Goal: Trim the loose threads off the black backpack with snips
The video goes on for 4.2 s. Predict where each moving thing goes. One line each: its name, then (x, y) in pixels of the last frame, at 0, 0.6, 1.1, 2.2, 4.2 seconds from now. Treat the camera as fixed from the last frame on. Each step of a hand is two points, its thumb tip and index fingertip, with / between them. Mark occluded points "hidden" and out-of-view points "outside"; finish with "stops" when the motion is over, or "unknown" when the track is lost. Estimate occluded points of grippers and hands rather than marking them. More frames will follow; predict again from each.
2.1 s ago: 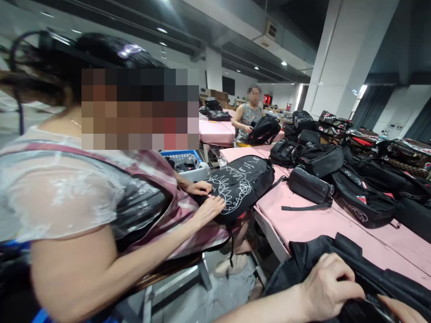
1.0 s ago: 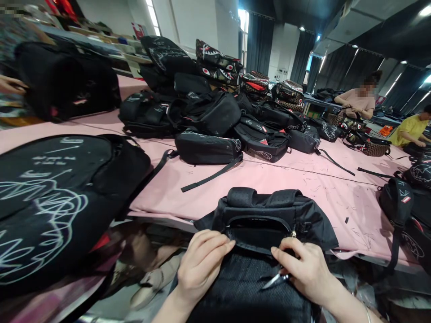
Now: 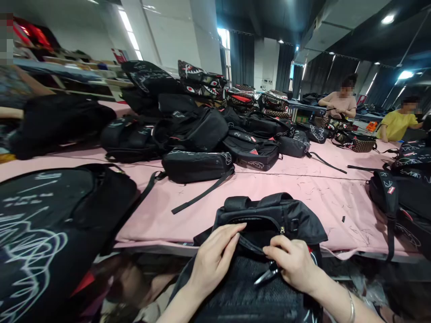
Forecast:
black backpack with white print: (253, 269) (254, 263) (253, 265) (250, 254) (254, 244)
red-handled thread snips: (271, 272) (270, 283) (287, 221) (303, 209) (313, 234)
left hand: (238, 240)/(247, 227) (261, 207)/(261, 208) (252, 209)/(254, 214) (228, 209)/(233, 215) (293, 220)/(294, 221)
right hand: (277, 255)/(263, 251) (274, 265)/(261, 263) (283, 226)/(286, 217) (302, 206)/(299, 203) (309, 229)/(306, 232)

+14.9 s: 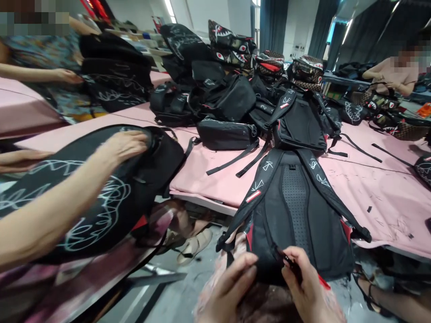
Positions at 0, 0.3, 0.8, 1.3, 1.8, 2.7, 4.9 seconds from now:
black backpack with white print: (296, 220) (299, 215) (297, 213) (298, 217) (293, 223) (292, 221) (262, 219)
red-handled thread snips: (291, 262) (296, 259) (287, 262) (295, 255) (298, 245) (282, 226) (330, 237)
left hand: (256, 265)/(256, 266) (258, 256)/(257, 251) (262, 261)/(259, 256) (241, 217)/(240, 211) (239, 205)/(243, 205) (256, 206)/(258, 209) (324, 277)/(322, 259)
right hand: (286, 269)/(284, 256) (288, 264)/(287, 251) (279, 264)/(276, 257) (288, 262)/(287, 253) (292, 247)/(290, 240) (286, 233)/(284, 228) (319, 239)/(320, 245)

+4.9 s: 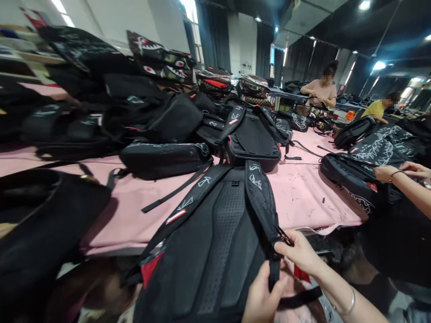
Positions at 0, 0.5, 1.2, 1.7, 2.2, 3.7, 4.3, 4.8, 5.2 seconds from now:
black backpack with white print: (215, 247) (222, 238) (228, 240) (221, 239) (222, 238) (225, 239) (234, 238) (228, 239) (228, 237)
red-handled thread snips: (286, 239) (297, 217) (295, 217) (292, 259) (292, 246) (298, 254) (286, 251) (298, 234) (299, 233)
right hand: (274, 244)/(280, 249) (288, 218)/(293, 220) (288, 223)/(285, 227) (283, 260)/(286, 258) (284, 249)/(285, 254) (289, 258)/(289, 257) (276, 253)/(281, 239) (292, 233)/(295, 238) (293, 233)/(294, 240)

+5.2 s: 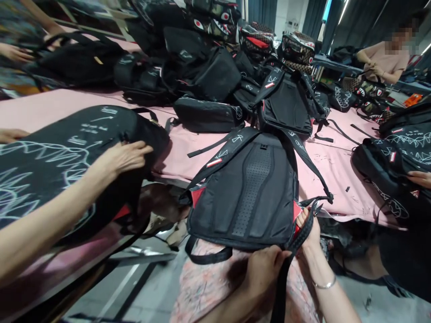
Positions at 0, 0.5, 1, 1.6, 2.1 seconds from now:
black backpack with white print: (248, 193) (251, 194) (253, 192) (262, 197) (261, 196)
red-handled thread snips: (314, 211) (304, 219) (308, 213) (335, 225) hidden
left hand: (284, 251)/(281, 266) (277, 253)/(279, 259) (202, 243)/(198, 253) (224, 197)/(225, 188) (204, 173)/(203, 157)
right hand: (308, 208)/(307, 215) (288, 221)/(296, 215) (303, 211)/(305, 205) (326, 222)/(325, 216) unknown

